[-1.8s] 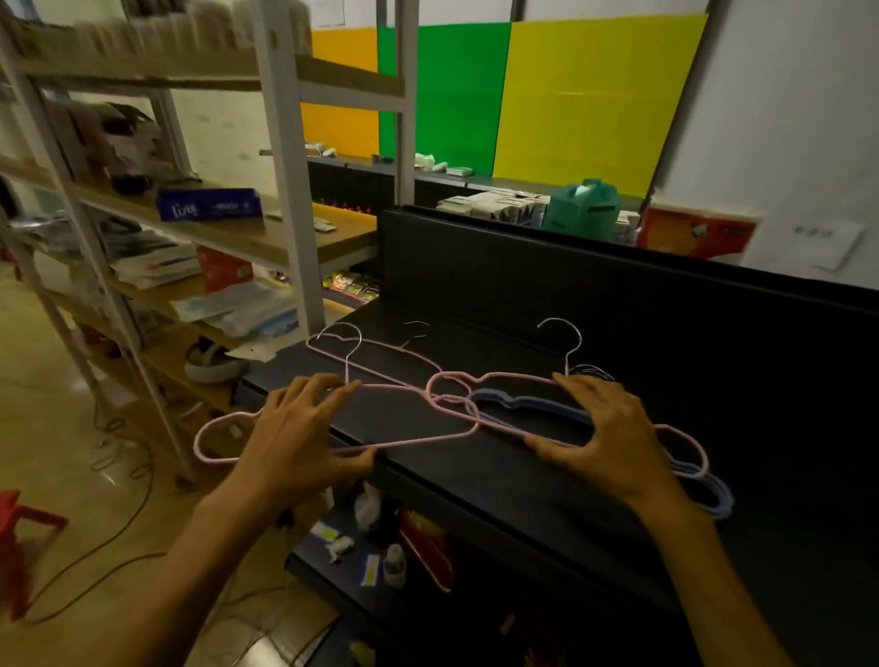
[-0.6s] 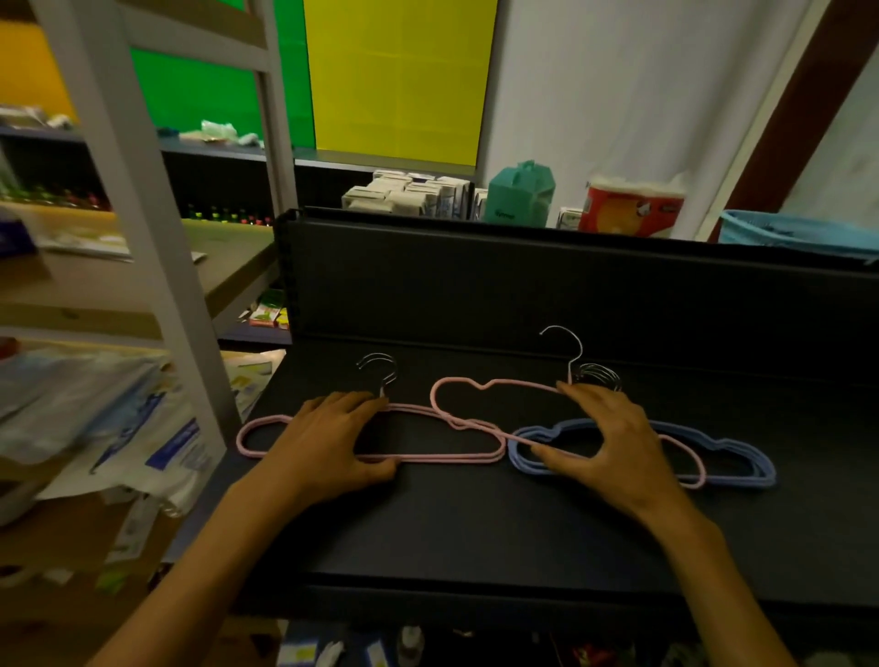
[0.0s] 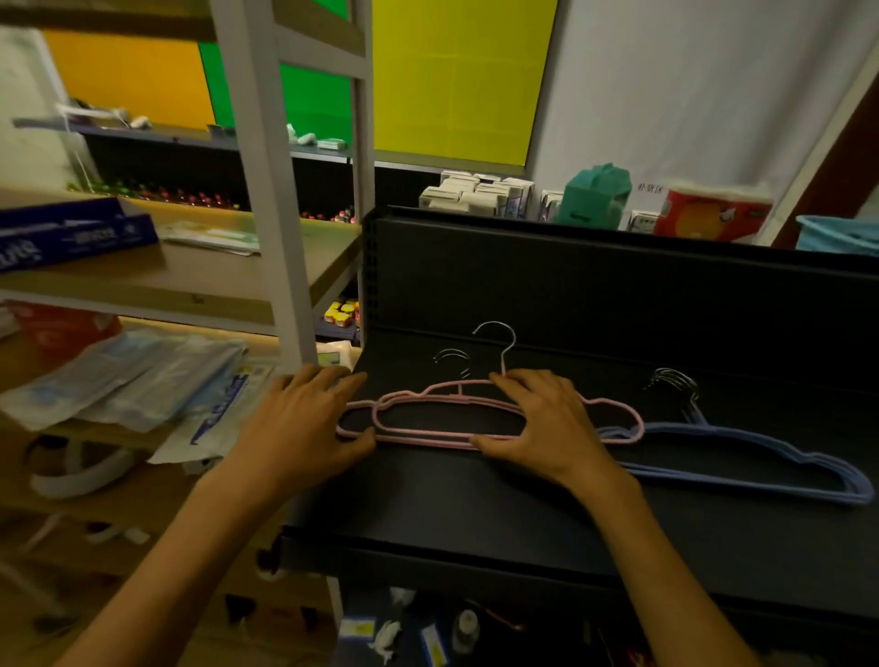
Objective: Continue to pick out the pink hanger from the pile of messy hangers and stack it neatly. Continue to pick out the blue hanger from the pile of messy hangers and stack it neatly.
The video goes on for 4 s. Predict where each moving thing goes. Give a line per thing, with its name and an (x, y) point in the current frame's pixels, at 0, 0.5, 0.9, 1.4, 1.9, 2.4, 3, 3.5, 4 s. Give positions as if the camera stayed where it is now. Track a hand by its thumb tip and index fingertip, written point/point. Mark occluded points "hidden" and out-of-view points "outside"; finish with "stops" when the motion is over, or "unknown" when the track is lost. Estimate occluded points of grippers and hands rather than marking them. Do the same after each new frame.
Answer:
pink hanger: (505, 413) (460, 422) stops
left hand: (385, 426)/(371, 355) (373, 412)/(371, 346) (449, 424)/(449, 363) (752, 519)/(743, 433) outside outside outside outside outside
right hand: (471, 436)/(490, 365) (428, 443)/(452, 382) (535, 444)/(554, 393) outside outside outside outside outside outside

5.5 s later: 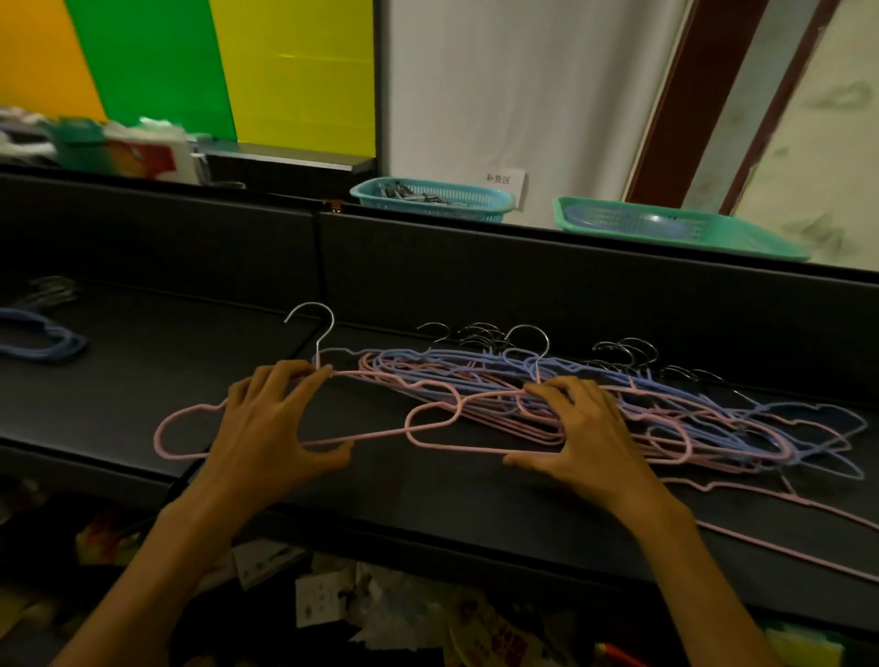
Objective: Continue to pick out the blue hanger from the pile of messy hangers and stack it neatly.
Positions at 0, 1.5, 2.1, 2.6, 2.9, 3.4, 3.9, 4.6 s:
pink hanger: (310, 410) outside outside outside outside outside hidden hidden
pink hanger: (547, 422) outside outside outside outside outside outside outside
left hand: (350, 449)/(326, 372) outside outside outside outside outside outside outside
right hand: (506, 457)/(525, 377) outside outside outside outside outside outside outside

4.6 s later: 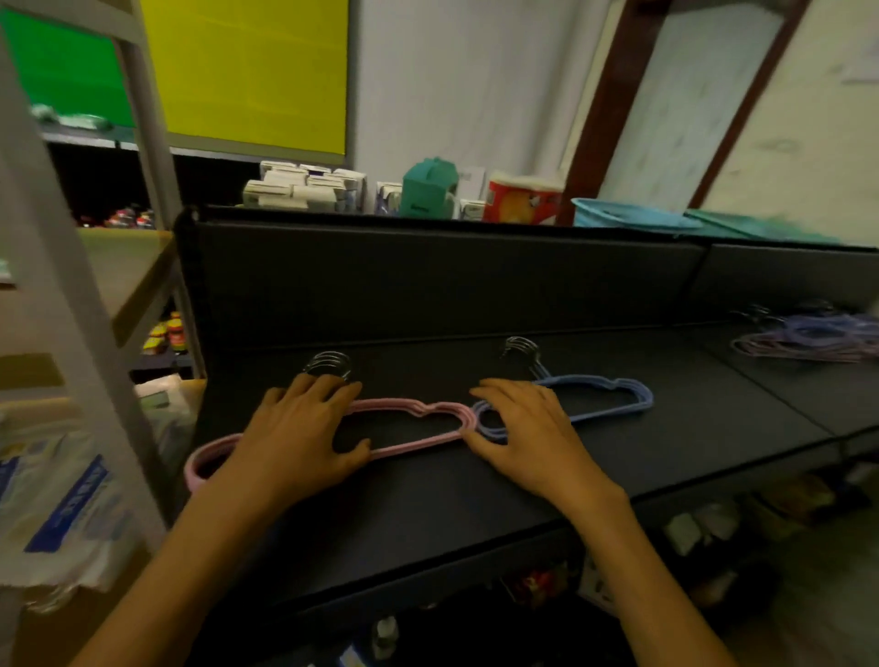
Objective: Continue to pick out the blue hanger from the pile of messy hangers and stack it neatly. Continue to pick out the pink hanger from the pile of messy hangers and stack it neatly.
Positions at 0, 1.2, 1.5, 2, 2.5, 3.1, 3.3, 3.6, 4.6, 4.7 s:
left hand: (381, 436)/(366, 367) outside/(863, 384) outside (870, 351)/(852, 317) (865, 345)/(841, 314) (854, 341)/(831, 308) (878, 333)/(840, 302) outside/(855, 303) outside/(861, 313) outside/(861, 313)
right hand: (462, 429)/(467, 378) outside outside outside outside outside/(870, 307) outside outside outside outside

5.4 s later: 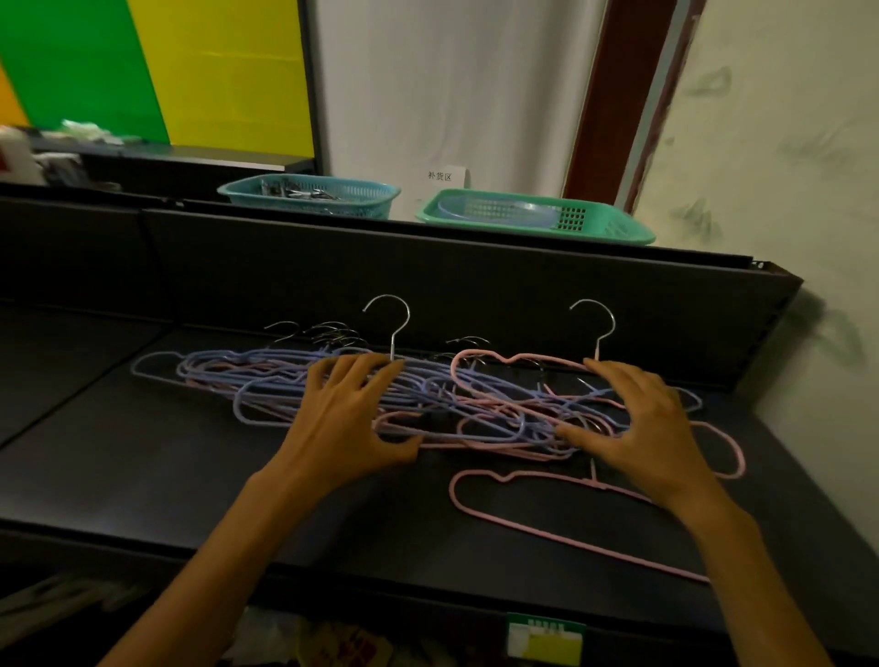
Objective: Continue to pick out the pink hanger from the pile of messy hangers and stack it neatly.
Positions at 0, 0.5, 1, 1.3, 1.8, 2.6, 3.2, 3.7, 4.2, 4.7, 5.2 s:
pink hanger: (596, 406) (323, 405) (4, 411) outside outside outside outside outside outside outside outside
blue hanger: (382, 400) (39, 452) outside outside outside outside outside stops
left hand: (420, 443)/(401, 367) (69, 494)/(69, 406) outside outside outside outside outside outside outside outside outside
right hand: (555, 428)/(586, 357) (244, 450)/(291, 354) outside outside outside outside outside outside outside outside outside

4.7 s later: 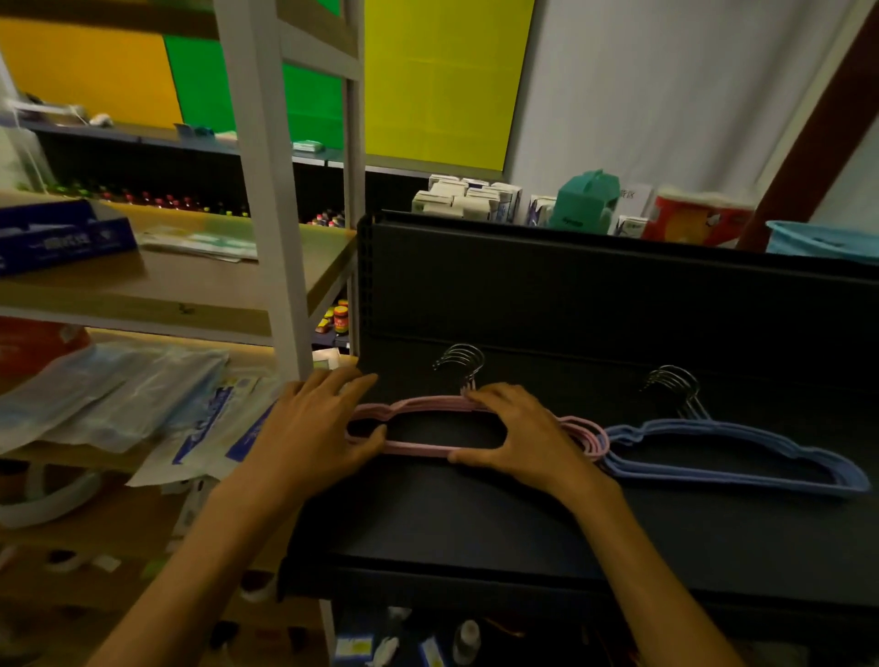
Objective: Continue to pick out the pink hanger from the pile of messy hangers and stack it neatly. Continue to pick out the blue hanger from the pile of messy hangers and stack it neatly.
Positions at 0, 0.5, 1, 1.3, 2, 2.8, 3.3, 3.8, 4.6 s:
left hand: (393, 424)/(381, 358) (413, 435)/(403, 368) (595, 464)/(584, 388) (842, 526)/(811, 438) outside outside outside outside outside
right hand: (451, 452)/(464, 384) (464, 451)/(477, 381) (720, 486)/(731, 427) outside outside outside outside outside outside

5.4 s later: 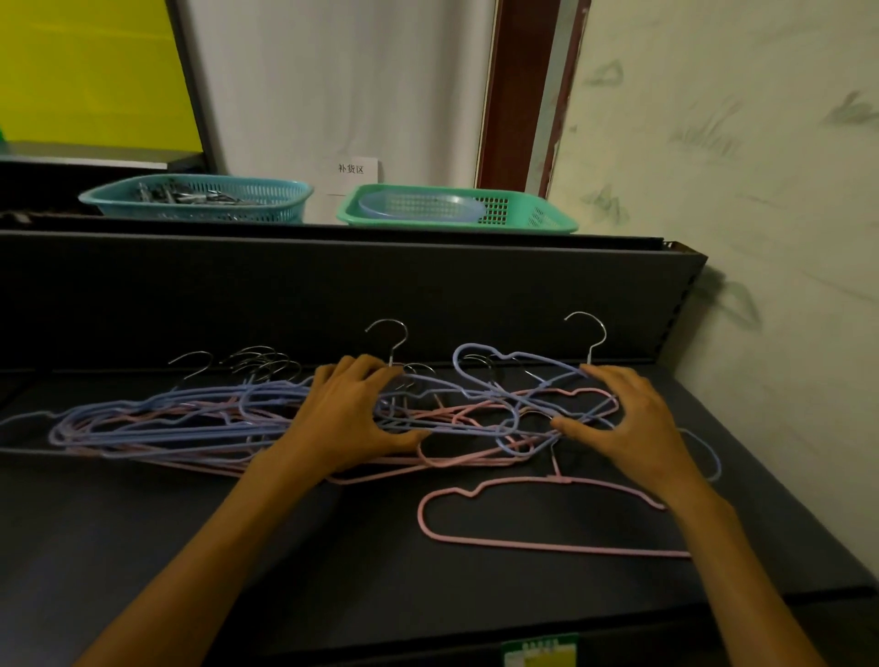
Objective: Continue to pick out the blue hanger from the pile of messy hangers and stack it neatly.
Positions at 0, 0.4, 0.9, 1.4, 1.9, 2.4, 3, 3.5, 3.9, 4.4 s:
blue hanger: (586, 403) (532, 404) (233, 450) outside outside outside outside outside outside outside
blue hanger: (380, 404) (289, 426) outside outside outside outside outside outside outside hidden
left hand: (428, 433)/(405, 360) (346, 461)/(315, 386) outside outside outside outside outside outside outside outside
right hand: (557, 423)/(581, 362) (503, 430)/(526, 360) (177, 504)/(242, 391) outside outside outside outside outside outside outside

